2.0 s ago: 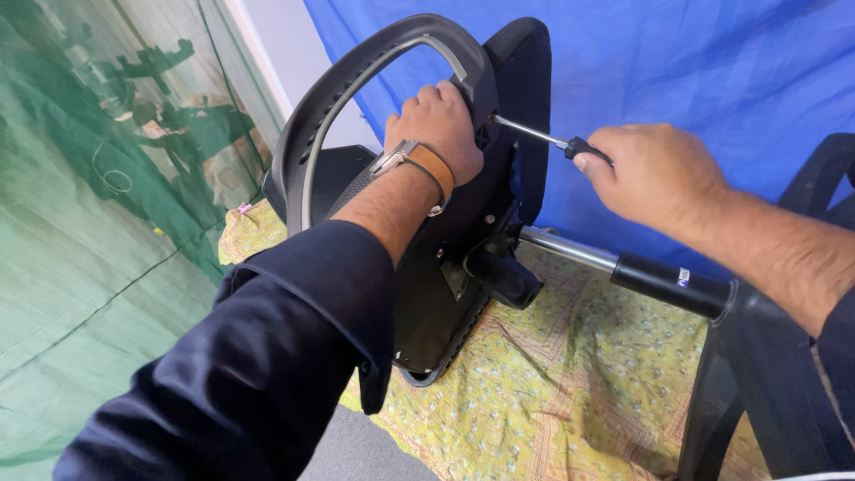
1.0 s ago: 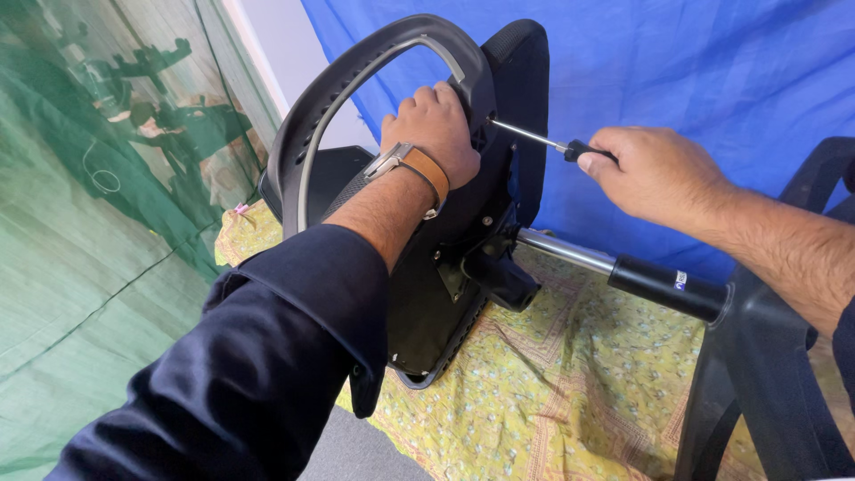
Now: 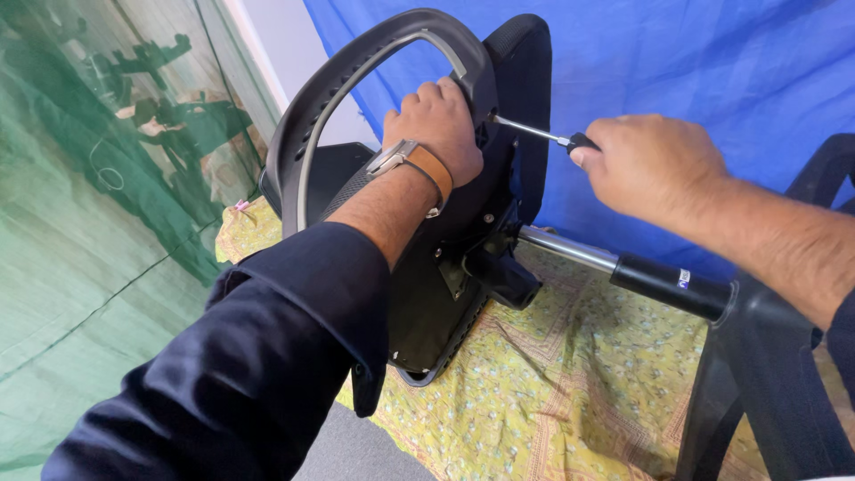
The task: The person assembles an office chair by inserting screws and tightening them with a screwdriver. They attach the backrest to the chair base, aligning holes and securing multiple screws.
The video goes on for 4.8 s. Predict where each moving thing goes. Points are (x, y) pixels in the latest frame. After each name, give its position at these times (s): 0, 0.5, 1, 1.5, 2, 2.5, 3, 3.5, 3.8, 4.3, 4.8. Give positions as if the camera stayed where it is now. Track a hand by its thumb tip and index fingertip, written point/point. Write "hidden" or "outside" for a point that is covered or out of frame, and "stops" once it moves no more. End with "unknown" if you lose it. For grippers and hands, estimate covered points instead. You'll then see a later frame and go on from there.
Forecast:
black-handled screwdriver: (577, 143) (575, 145) (581, 154) (577, 147) (582, 134) (580, 145) (589, 152) (563, 142) (585, 159) (585, 157) (599, 210)
left hand: (466, 150)/(436, 82) (467, 151)/(436, 79) (464, 148)/(439, 81) (460, 142)/(439, 78) (462, 146)/(440, 79) (474, 154)/(439, 79) (468, 153)/(440, 80) (462, 141)/(442, 89) (463, 142)/(444, 92) (464, 142)/(445, 84) (481, 163)/(442, 75)
right hand: (577, 155)/(603, 159) (579, 163)/(601, 164) (566, 164)/(580, 175) (566, 163)/(594, 163) (574, 150)/(604, 154) (571, 158)/(611, 173) (569, 136)/(583, 173) (568, 150)/(590, 171) (554, 148)/(569, 174) (555, 135)/(541, 173) (595, 242)/(581, 232)

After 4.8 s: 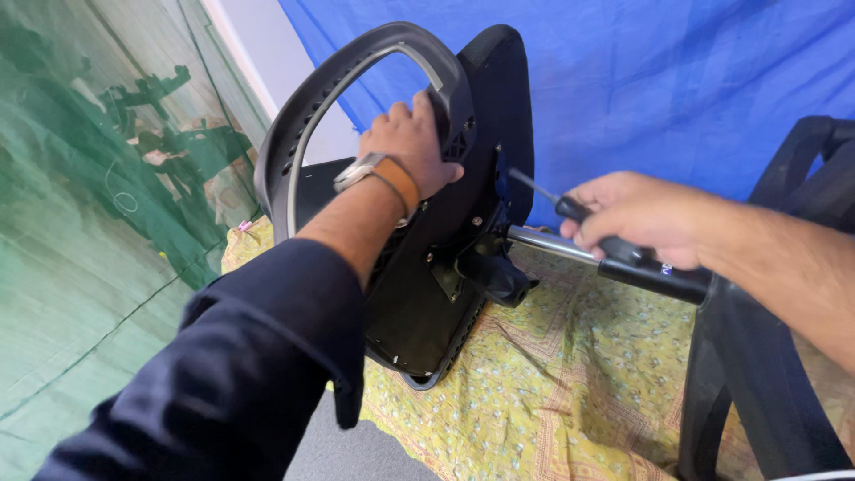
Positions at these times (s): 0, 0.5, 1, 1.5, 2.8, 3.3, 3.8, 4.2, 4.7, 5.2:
black-handled screwdriver: (577, 211) (563, 242) (528, 238) (518, 246) (528, 242) (522, 244) (533, 244) (532, 247) (523, 240) (522, 237)
left hand: (458, 174)/(413, 92) (425, 225)/(366, 173) (421, 223)/(365, 176) (421, 222)/(365, 175) (433, 220)/(363, 172) (435, 217)/(364, 170) (445, 203)/(394, 159) (492, 217)/(513, 225) (474, 217)/(493, 220) (471, 214)/(491, 219)
right hand: (576, 243)/(562, 234) (559, 269)/(564, 265) (517, 254)/(526, 250) (515, 257)/(516, 268) (513, 233)/(522, 268) (526, 257)/(550, 257) (516, 219)/(526, 258) (509, 217)/(534, 256) (559, 269)/(560, 250) (556, 274)/(561, 243)

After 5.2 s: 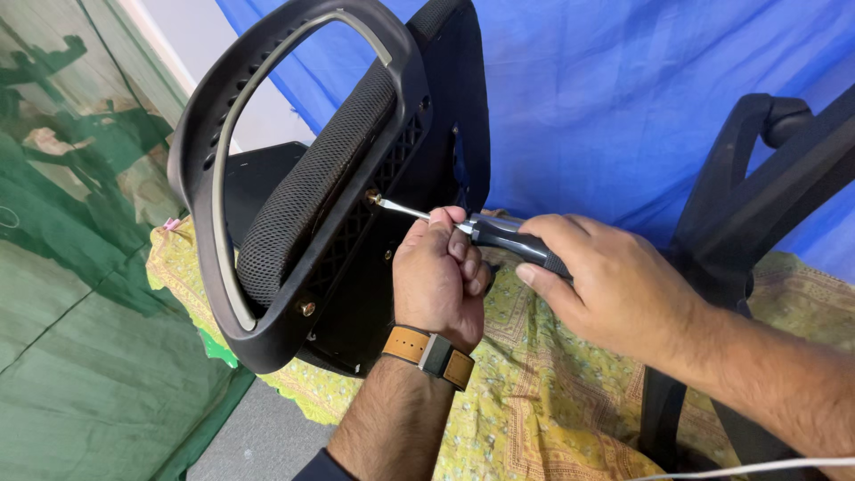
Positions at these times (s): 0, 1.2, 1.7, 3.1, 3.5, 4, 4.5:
left hand: (434, 211)/(456, 216) (423, 206)/(443, 212) (415, 204)/(435, 211) (399, 196)/(416, 204) (393, 196)/(409, 204) (389, 197)/(405, 202) (381, 198)/(397, 200)

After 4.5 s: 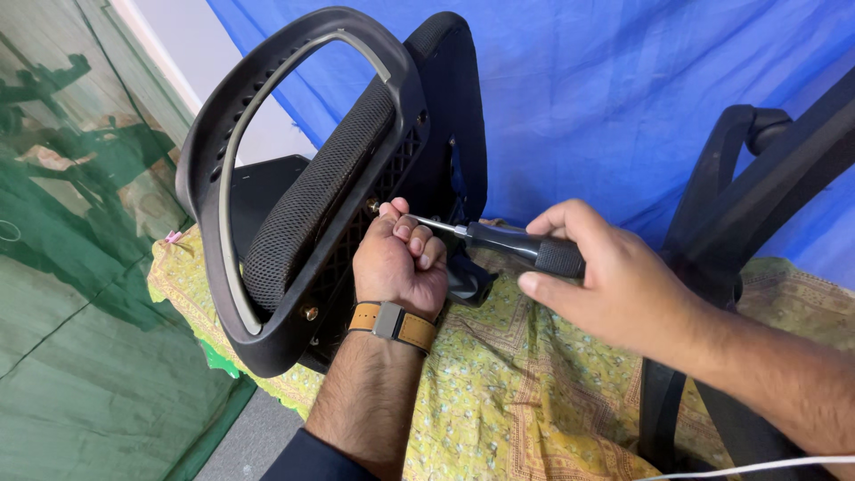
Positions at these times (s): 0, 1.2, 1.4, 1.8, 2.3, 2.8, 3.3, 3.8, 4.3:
right hand: (534, 280)/(543, 241) (513, 260)/(512, 264) (527, 279)/(530, 235) (542, 222)/(532, 239) (529, 226)/(509, 271) (540, 221)/(528, 245) (548, 236)/(546, 262) (539, 275)/(543, 229) (526, 263)/(529, 232)

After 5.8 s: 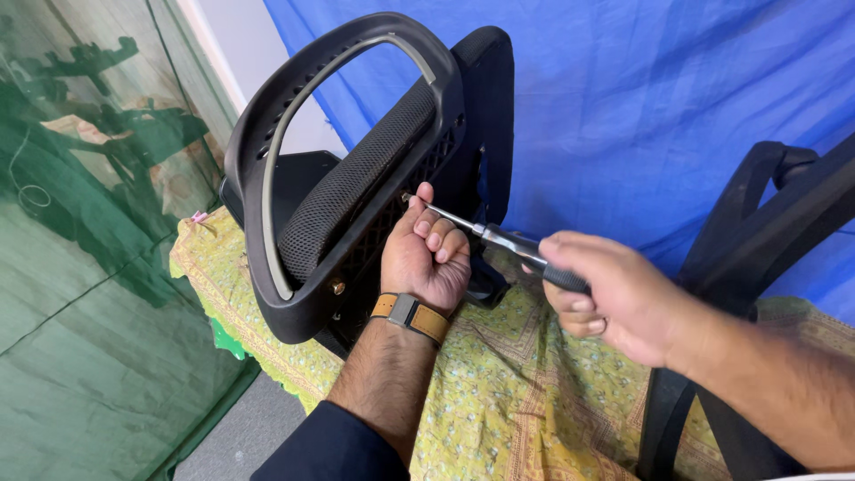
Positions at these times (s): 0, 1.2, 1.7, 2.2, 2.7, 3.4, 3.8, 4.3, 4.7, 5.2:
right hand: (549, 247)/(537, 272) (539, 250)/(539, 276) (536, 269)/(535, 285) (541, 265)/(549, 251) (545, 287)/(562, 254) (541, 239)/(523, 284) (533, 258)/(536, 265) (536, 265)/(541, 245) (540, 274)/(550, 236) (529, 272)/(545, 238)

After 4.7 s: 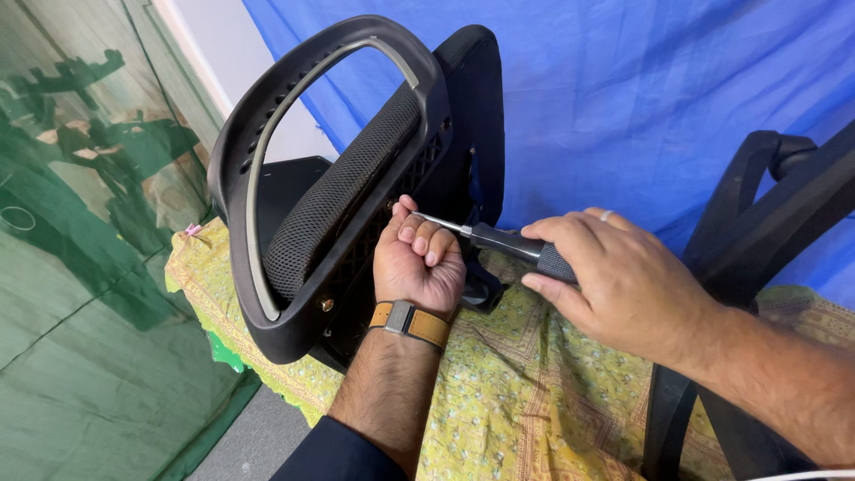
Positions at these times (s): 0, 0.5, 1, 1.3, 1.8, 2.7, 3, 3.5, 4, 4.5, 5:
black-handled screwdriver: (492, 239) (489, 239) (487, 236) (488, 236) (488, 239) (491, 242) (485, 246) (485, 233) (485, 238) (497, 258) (493, 255)
left hand: (395, 204)/(405, 201) (395, 203)/(405, 200) (394, 203)/(403, 200) (397, 205)/(405, 199) (395, 205)/(405, 201) (404, 226)/(351, 179) (391, 241)/(323, 200) (389, 233)/(324, 196) stops
right hand: (534, 277)/(543, 237) (523, 275)/(538, 239) (522, 272)/(533, 236) (511, 228)/(525, 255) (511, 262)/(520, 254) (506, 262)/(513, 245) (500, 250)/(504, 266) (491, 256)/(512, 258) (486, 256)/(509, 250) (475, 241)/(488, 276) (470, 230)/(481, 273)

